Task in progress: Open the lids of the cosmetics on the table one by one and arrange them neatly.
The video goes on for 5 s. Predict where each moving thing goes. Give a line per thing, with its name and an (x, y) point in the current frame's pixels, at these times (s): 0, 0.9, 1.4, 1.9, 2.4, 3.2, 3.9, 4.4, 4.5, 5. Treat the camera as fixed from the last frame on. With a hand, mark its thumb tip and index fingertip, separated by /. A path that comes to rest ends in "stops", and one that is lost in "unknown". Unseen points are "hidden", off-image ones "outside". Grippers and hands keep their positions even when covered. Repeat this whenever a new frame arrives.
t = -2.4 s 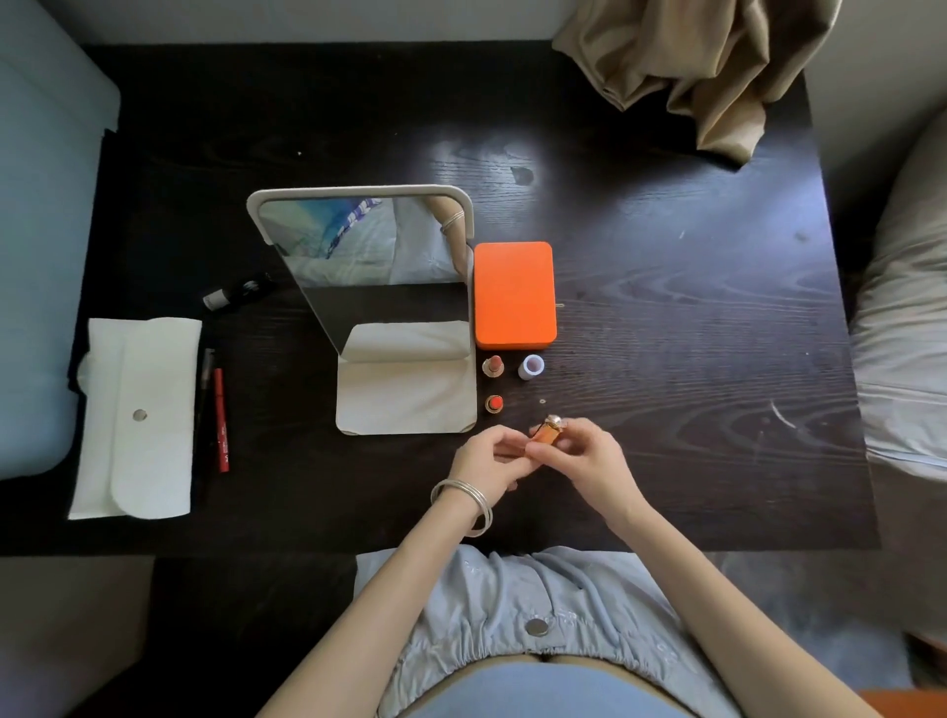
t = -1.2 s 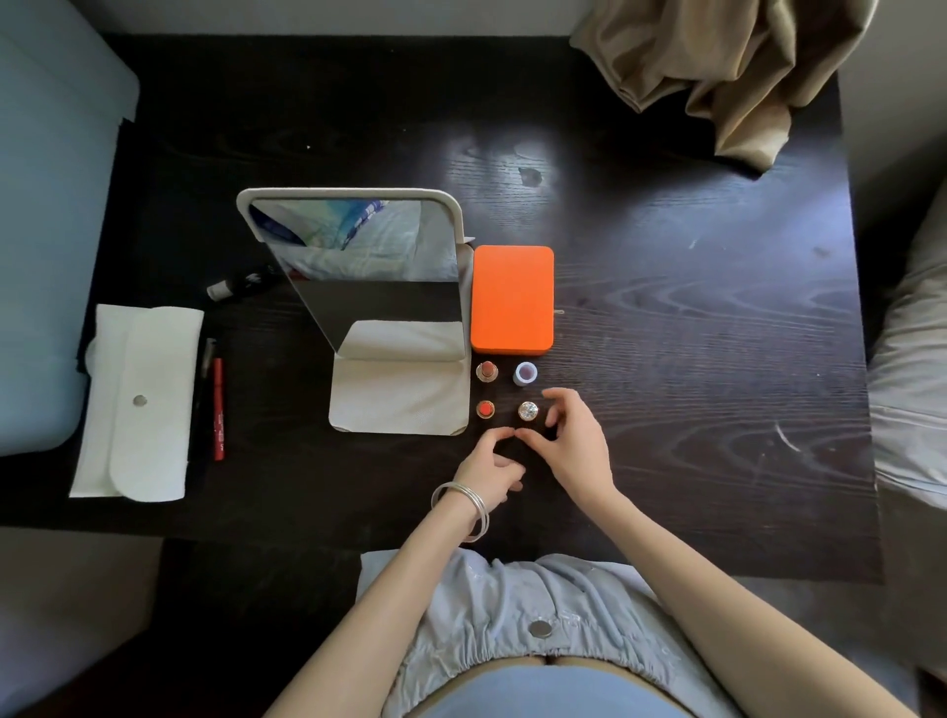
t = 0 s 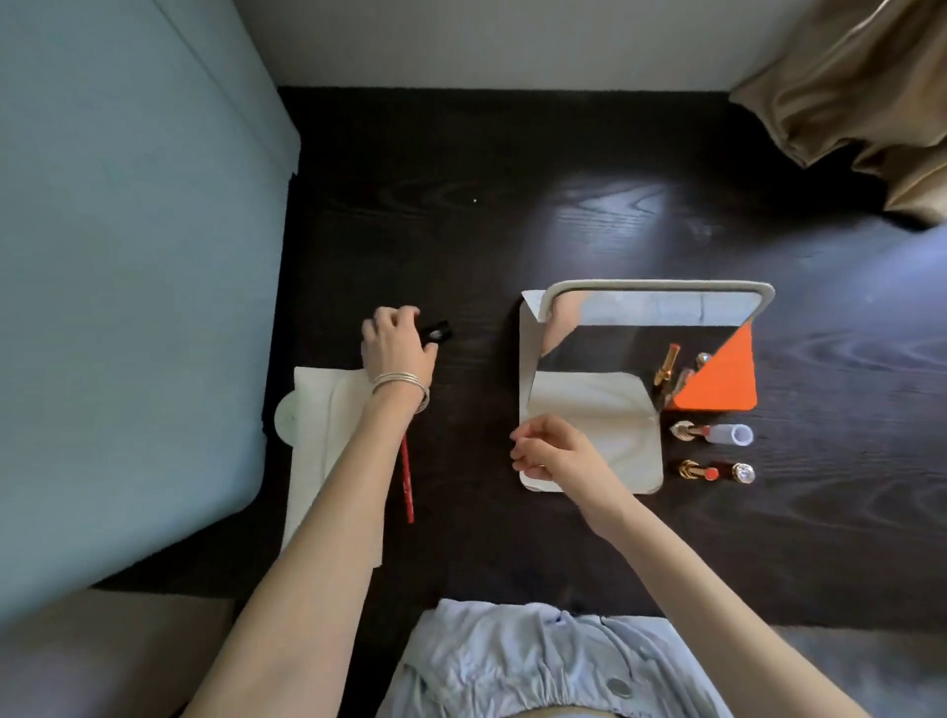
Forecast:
lipstick with grey base: hidden (576, 512) (591, 516) (606, 521) (621, 525) (625, 599) (625, 592) (637, 583) (649, 590) (660, 606)
black lipstick cap: (432, 333) (571, 458) (639, 515) (593, 507) (590, 505) (600, 580) (617, 574) (584, 528) (538, 526) (600, 575)
left hand: (427, 339)/(410, 307) (580, 455)/(576, 452) (640, 498)/(674, 511) (593, 483)/(630, 502) (552, 462)/(586, 482) (557, 480)/(586, 549) (602, 470)/(613, 537) (582, 511)/(589, 504) (547, 505)/(549, 488) (666, 589)/(657, 579)
right hand: (521, 442)/(510, 440) (568, 474)/(546, 474) (644, 521)/(655, 551) (602, 510)/(603, 536) (609, 513)/(607, 537) (610, 599)/(646, 616) (594, 577)/(621, 609) (621, 596)/(642, 582) (627, 597)/(643, 585) (655, 628)/(627, 576)

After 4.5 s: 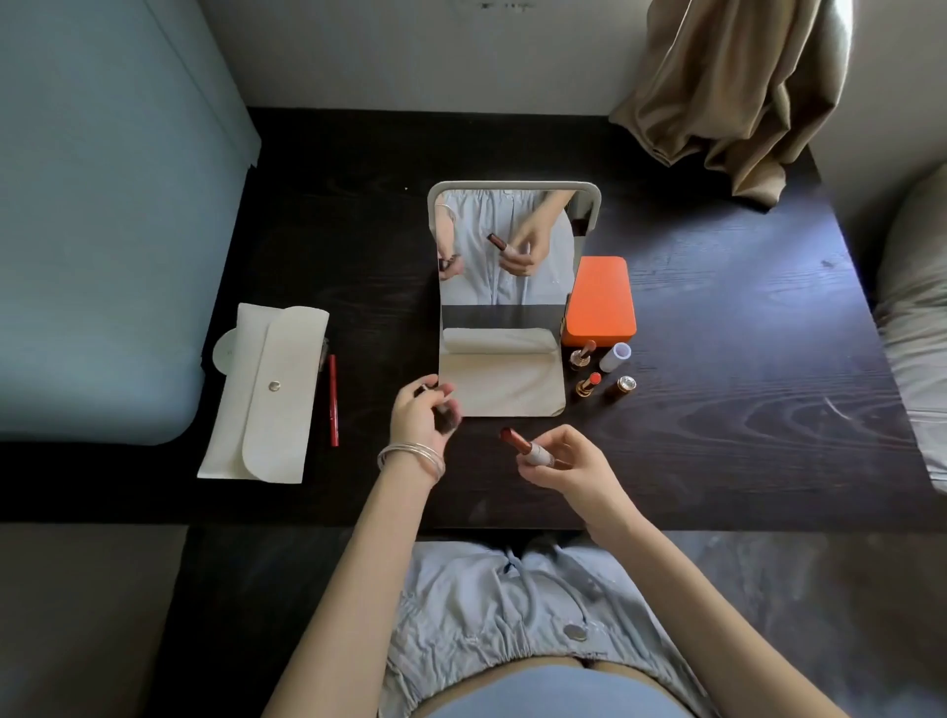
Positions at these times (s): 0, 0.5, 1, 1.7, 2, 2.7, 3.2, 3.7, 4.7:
lipstick with grey base: (530, 449) (519, 424) (516, 421) (550, 414) (568, 417) (599, 415) (590, 423) stops
black lipstick cap: (436, 406) (476, 414) (469, 407) (509, 397) (532, 398) (542, 423) (561, 432) (560, 435) (545, 424)
left hand: (448, 395)/(447, 375) (532, 425)/(522, 414) (529, 419)/(518, 406) (562, 415)/(555, 400) (583, 415)/(580, 402) (567, 432)/(569, 415) (571, 445)/(578, 421) (569, 448)/(576, 425) (530, 394)/(552, 407)
right hand: (517, 469)/(530, 455) (517, 446)/(504, 425) (525, 419)/(500, 424) (564, 426)/(534, 421) (556, 445)/(549, 432) (579, 428)/(590, 410) (581, 432)/(584, 418) (581, 436)/(584, 419) (542, 438)/(527, 403)

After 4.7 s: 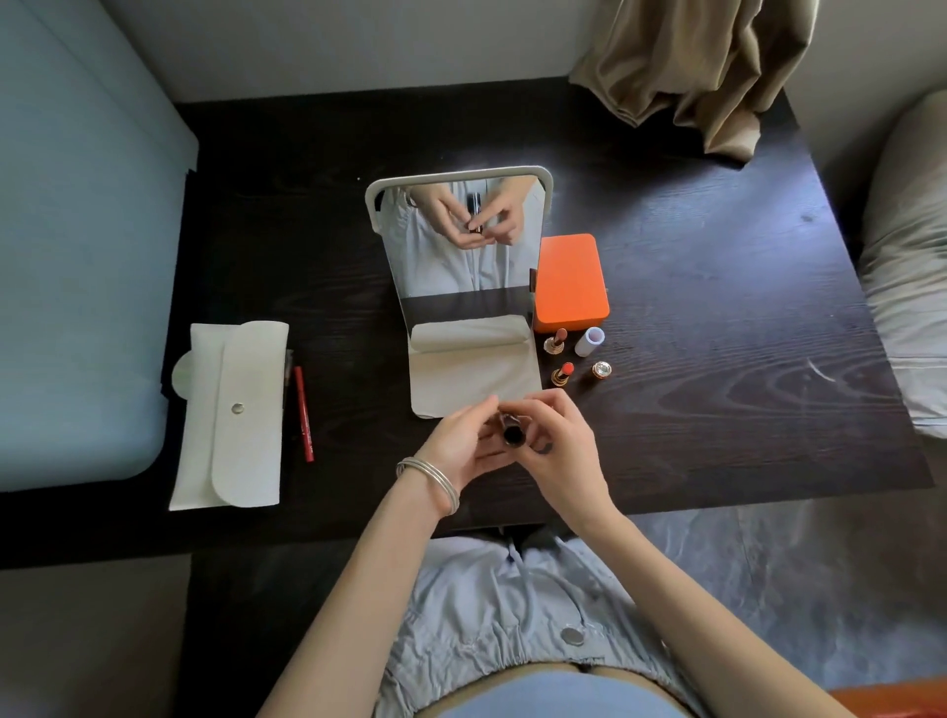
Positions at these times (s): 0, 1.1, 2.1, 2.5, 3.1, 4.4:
black lipstick cap: (512, 429) (607, 415) stops
red makeup pencil: (303, 413) (303, 413) (303, 413) (306, 414) (362, 427) (383, 429)
white snap pouch: (231, 413) (231, 413) (231, 413) (231, 413) (231, 413) (308, 405)
left hand: (496, 397)/(520, 408) (537, 433)/(559, 440) (485, 428)/(504, 422) (317, 440)/(318, 427) (349, 426)/(347, 430) (241, 493)/(233, 411)
right hand: (514, 440)/(495, 407) (592, 424)/(601, 411) (497, 456)/(498, 458) (388, 435)/(380, 439) (375, 404)/(369, 402) (337, 404)/(348, 393)

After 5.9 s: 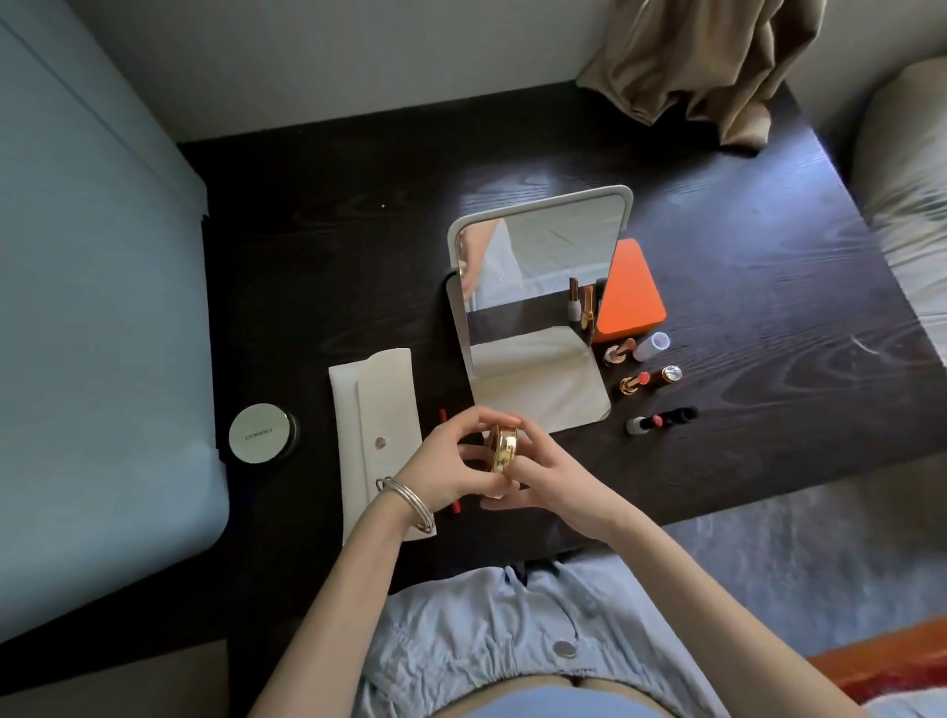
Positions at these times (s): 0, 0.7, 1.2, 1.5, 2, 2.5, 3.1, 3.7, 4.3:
gold cushion compact: (503, 452) (507, 456) (508, 461) (496, 469) (495, 481) (497, 495) (496, 499) (487, 495) (488, 492)
left hand: (516, 484)/(523, 424) (516, 490)/(526, 428) (519, 496)/(526, 437) (500, 466)/(519, 436) (505, 476)/(511, 431) (506, 477)/(514, 435) (510, 480)/(520, 439) (498, 485)/(500, 436) (501, 483)/(507, 431)
right hand: (492, 465)/(480, 423) (504, 467)/(491, 424) (508, 474)/(487, 430) (492, 477)/(486, 431) (492, 481)/(488, 443) (493, 487)/(477, 468) (498, 488)/(479, 466) (483, 489)/(474, 453) (488, 486)/(472, 449)

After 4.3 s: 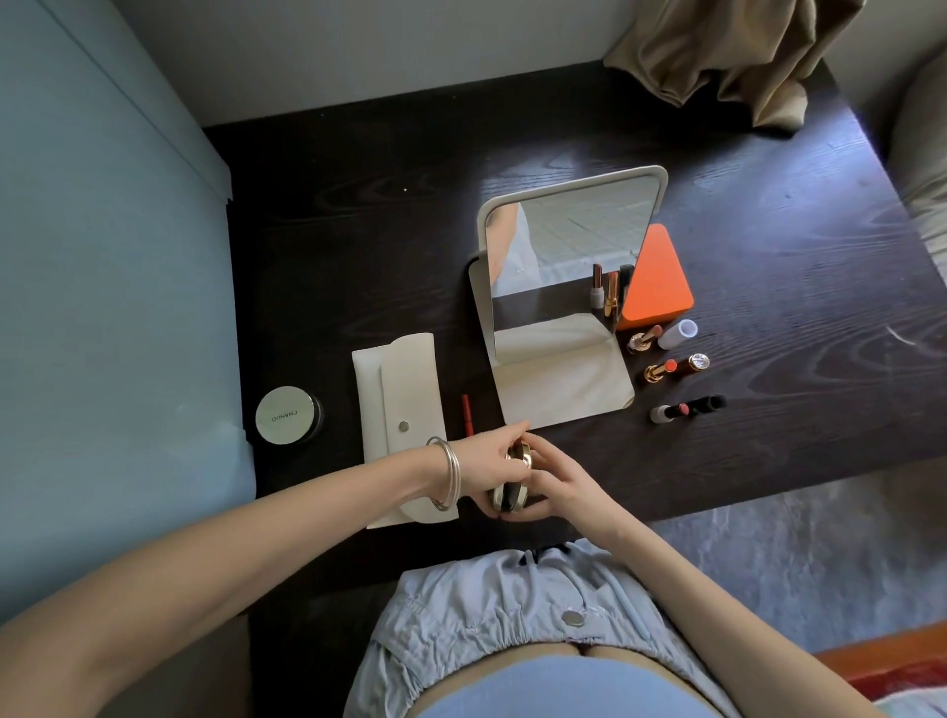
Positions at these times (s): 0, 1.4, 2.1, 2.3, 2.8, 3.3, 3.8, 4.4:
red makeup pencil: (468, 422) (468, 422) (468, 422) (468, 422) (467, 445) (406, 434) (411, 441) (411, 441)
white snap pouch: (400, 426) (400, 426) (400, 426) (400, 426) (396, 430) (357, 456) stops
gold cushion compact: (512, 477) (514, 448) (512, 451) (512, 450) (552, 434) (507, 416) (469, 392) (458, 382)
left hand: (526, 467)/(531, 416) (512, 446)/(501, 412) (484, 452)/(488, 414) (486, 444)/(488, 412) (474, 451)/(474, 410) (415, 479)/(423, 443) (415, 375)/(427, 374) (397, 376)/(405, 367)
right hand: (513, 470)/(496, 434) (507, 447)/(509, 414) (508, 455)/(503, 424) (507, 454)/(512, 403) (546, 435)/(553, 417) (500, 419)/(509, 400) (466, 393)/(469, 383) (470, 392)/(485, 391)

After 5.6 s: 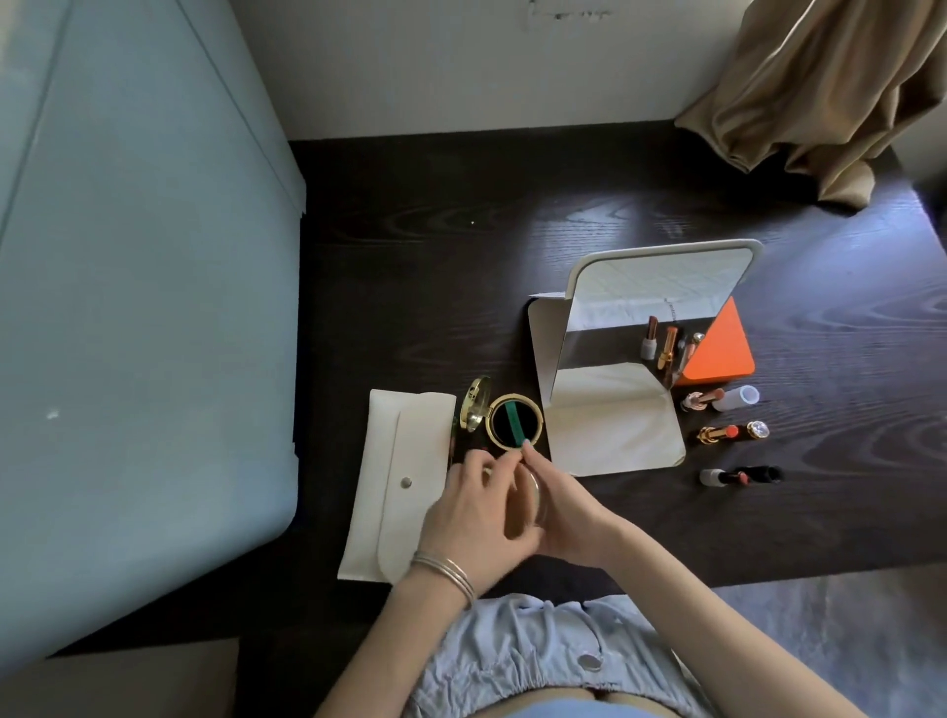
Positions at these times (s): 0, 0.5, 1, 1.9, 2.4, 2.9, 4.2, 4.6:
red makeup pencil: (501, 491) (501, 491) (501, 491) (501, 491) (489, 496) (477, 500) (427, 438) (424, 475)
black makeup pencil: (453, 447) (453, 447) (453, 447) (453, 447) (456, 457) (458, 467) (410, 427) (408, 455)
white snap pouch: (398, 484) (398, 484) (398, 484) (398, 484) (398, 484) (398, 483) (354, 478) (355, 475)
round loose powder jar: (533, 500) (552, 490) (563, 510) (559, 498) (537, 491) (534, 497) (523, 491) (524, 490)
pale green powder jar lid: (513, 499) (539, 488) (545, 502) (499, 502) (483, 471) (478, 474) (466, 471) (465, 469)
left hand: (543, 521)/(522, 440) (576, 486)/(529, 484) (557, 467)/(537, 464) (509, 492)/(510, 486) (484, 474)/(460, 431) (459, 516)/(423, 443) (469, 493)/(450, 431) (403, 505)/(388, 473)
right hand: (519, 441)/(480, 481) (563, 466)/(520, 481) (576, 485)/(550, 469) (560, 506)/(566, 473) (542, 531)/(551, 456) (545, 522)/(550, 464) (530, 521)/(534, 454) (562, 511)/(564, 471)

